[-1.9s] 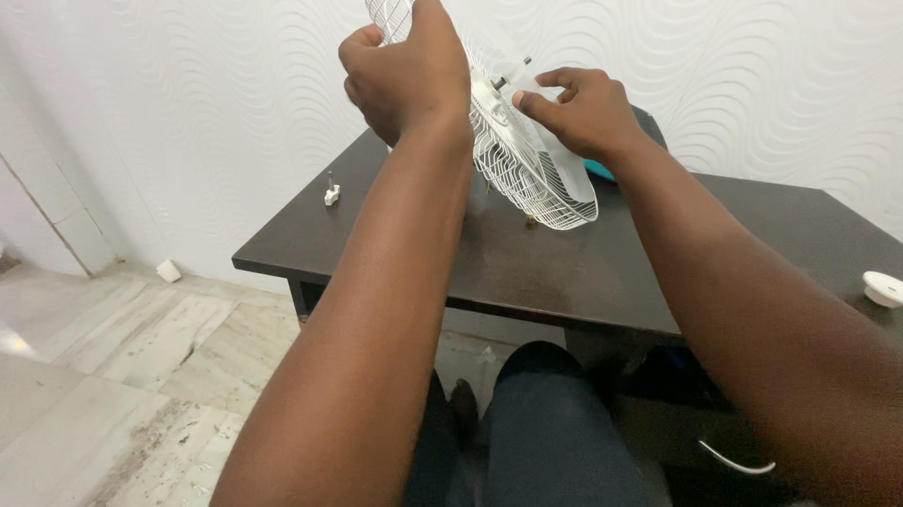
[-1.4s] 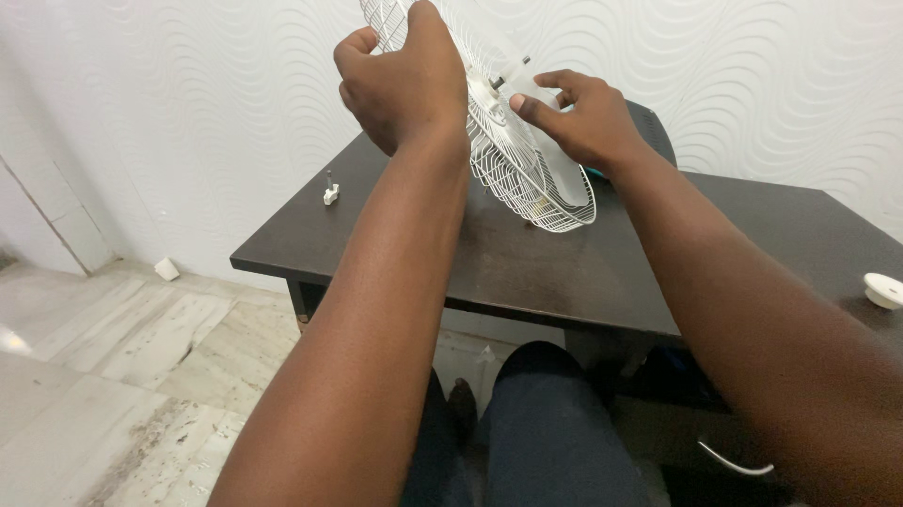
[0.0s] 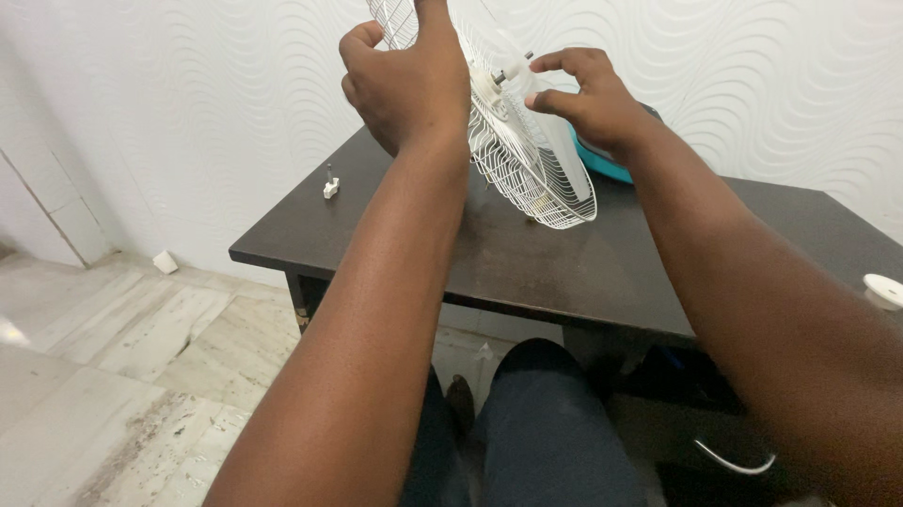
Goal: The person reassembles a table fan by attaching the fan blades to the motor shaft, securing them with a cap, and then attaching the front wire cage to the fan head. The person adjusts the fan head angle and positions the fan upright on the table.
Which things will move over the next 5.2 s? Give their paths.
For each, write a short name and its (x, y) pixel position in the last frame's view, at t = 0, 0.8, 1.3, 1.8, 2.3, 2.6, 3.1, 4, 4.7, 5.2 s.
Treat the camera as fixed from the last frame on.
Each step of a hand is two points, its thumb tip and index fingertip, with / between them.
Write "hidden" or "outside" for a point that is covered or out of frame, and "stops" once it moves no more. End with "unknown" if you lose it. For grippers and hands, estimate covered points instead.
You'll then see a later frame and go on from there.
table fan with white wire cage: (488, 113) (468, 108) (447, 104) (445, 102) (448, 88) (444, 89) (453, 97) stops
translucent white fan blades: (518, 77) (511, 72) (482, 64) (474, 66) (483, 68) (479, 69) (488, 68) (477, 67) stops
white round blade cap: (883, 292) (883, 292) (883, 292) (883, 292) (883, 292) (883, 292) (883, 292) (883, 292) (819, 261) (662, 172)
left hand: outside/(372, 35) (392, 34)/(354, 57) (334, 106)/(333, 111) (345, 169)/(299, 143) (458, 93)/(431, 113) (478, 85)/(463, 104) (503, 135)/(487, 139) stops
right hand: (530, 107)/(535, 68) (508, 129)/(530, 70) (483, 149)/(501, 73) (488, 166)/(495, 97) (488, 168)/(498, 109) (488, 174)/(494, 112) (503, 172)/(532, 120) (724, 210)/(805, 223) (718, 238)/(778, 238) (645, 175)/(676, 152)

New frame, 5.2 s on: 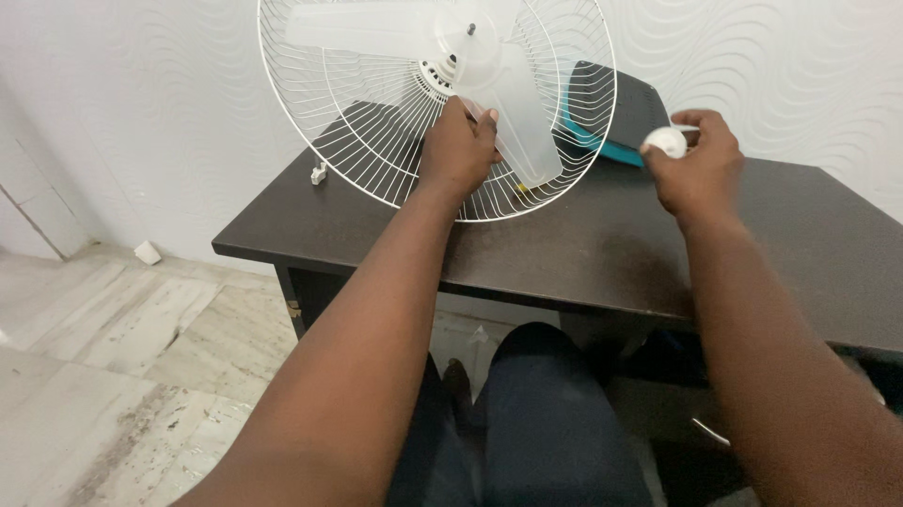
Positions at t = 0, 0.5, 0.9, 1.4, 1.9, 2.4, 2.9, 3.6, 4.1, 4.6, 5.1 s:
white round blade cap: (665, 144) (506, 80) (514, 89) (515, 93) (500, 37) (465, 25) stops
left hand: (494, 112)/(481, 120) (495, 112)/(482, 121) (497, 110)/(477, 119) (495, 113)/(483, 121) (496, 115)/(484, 124) (491, 117)/(484, 125) (494, 115)/(482, 126) (495, 115)/(483, 125) (487, 115)/(478, 124) (493, 112)/(479, 135) (491, 120)/(461, 125)
right hand: (645, 149)/(676, 123) (498, 87)/(523, 57) (500, 109)/(517, 69) (509, 114)/(527, 86) (500, 50)/(521, 24) (472, 37)/(486, 20) (501, 65)/(521, 31) (512, 98)/(540, 127) (583, 114)/(571, 121) (577, 119)/(567, 121) (592, 112)/(590, 136)

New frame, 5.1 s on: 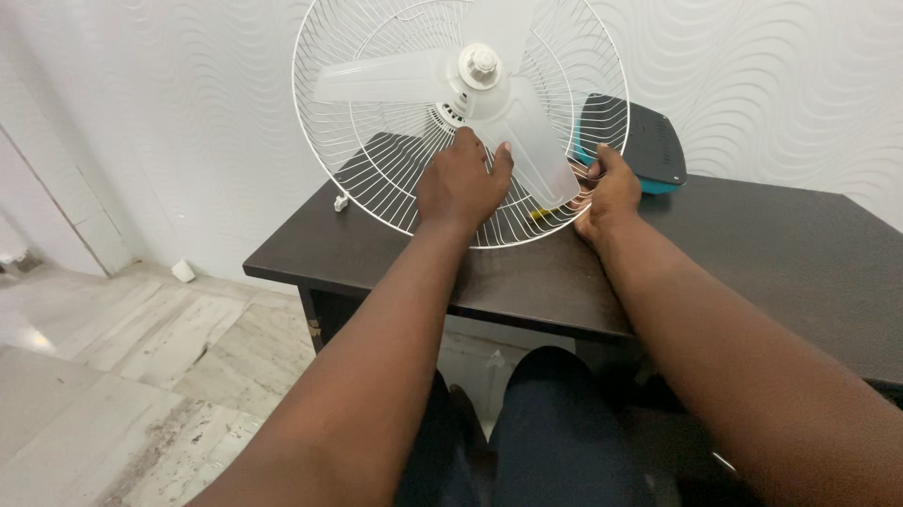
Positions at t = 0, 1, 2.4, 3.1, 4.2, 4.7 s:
table fan with white wire cage: (456, 108) (490, 121) (468, 103) (467, 103) (475, 104) (478, 109)
left hand: (506, 152)/(478, 157) (488, 89)/(476, 42) (496, 111)/(470, 48) (491, 124)/(465, 53) (466, 118)/(468, 65) (469, 113)/(467, 58)

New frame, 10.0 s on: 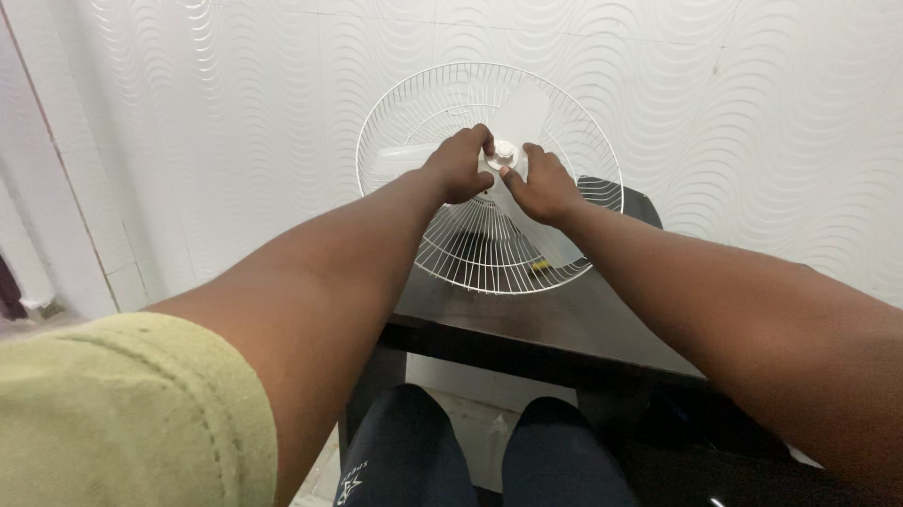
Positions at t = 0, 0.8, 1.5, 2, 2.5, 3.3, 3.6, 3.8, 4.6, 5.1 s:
left hand: (485, 181)/(483, 153) (489, 184)/(488, 152) (492, 186)/(493, 143) (493, 188)/(494, 146) (494, 188)/(494, 156) (518, 162)/(506, 139) (520, 159)/(492, 143) (522, 155)/(491, 153) (520, 148)/(479, 163) (518, 139)/(498, 162)
right hand: (504, 170)/(530, 146) (516, 158)/(538, 168) (519, 161)/(540, 173) (513, 165)/(545, 178) (523, 157)/(546, 183) (524, 160)/(536, 169) (529, 156)/(536, 165) (529, 156)/(536, 162) (530, 159)/(534, 162) (522, 173)/(526, 179)

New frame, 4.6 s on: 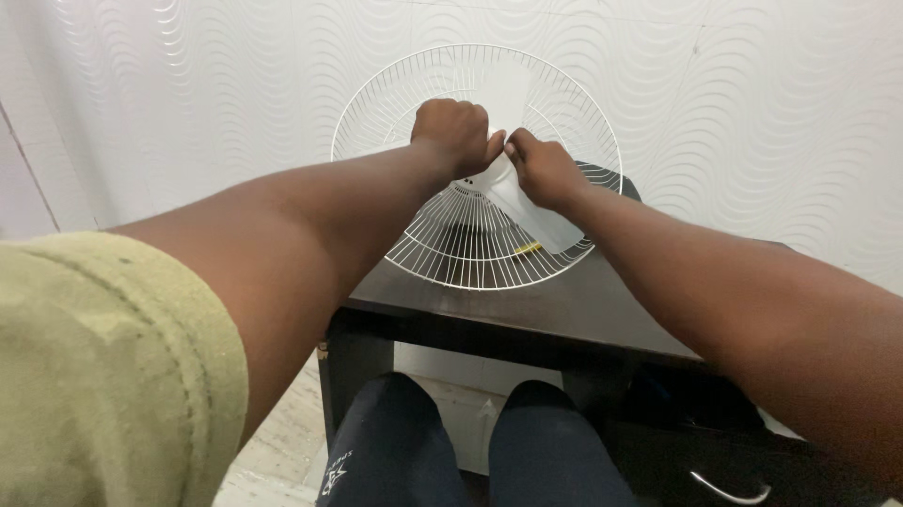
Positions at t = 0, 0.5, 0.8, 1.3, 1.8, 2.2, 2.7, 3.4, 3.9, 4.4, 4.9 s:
left hand: (499, 135)/(459, 151) (497, 125)/(478, 150) (495, 121)/(470, 147) (505, 125)/(477, 146) (501, 127)/(471, 150) (505, 131)/(477, 147) (498, 128)/(481, 153) (502, 126)/(477, 146) (500, 137)/(486, 152) (515, 137)/(480, 149) (504, 140)/(488, 154)
right hand: (510, 146)/(514, 149) (502, 160)/(506, 167) (502, 155)/(505, 160) (515, 152)/(518, 159) (503, 162)/(505, 168) (516, 153)/(516, 160) (508, 165)/(510, 169) (515, 151)/(515, 157) (490, 180)/(500, 183) (514, 170)/(507, 183) (516, 171)/(509, 186)

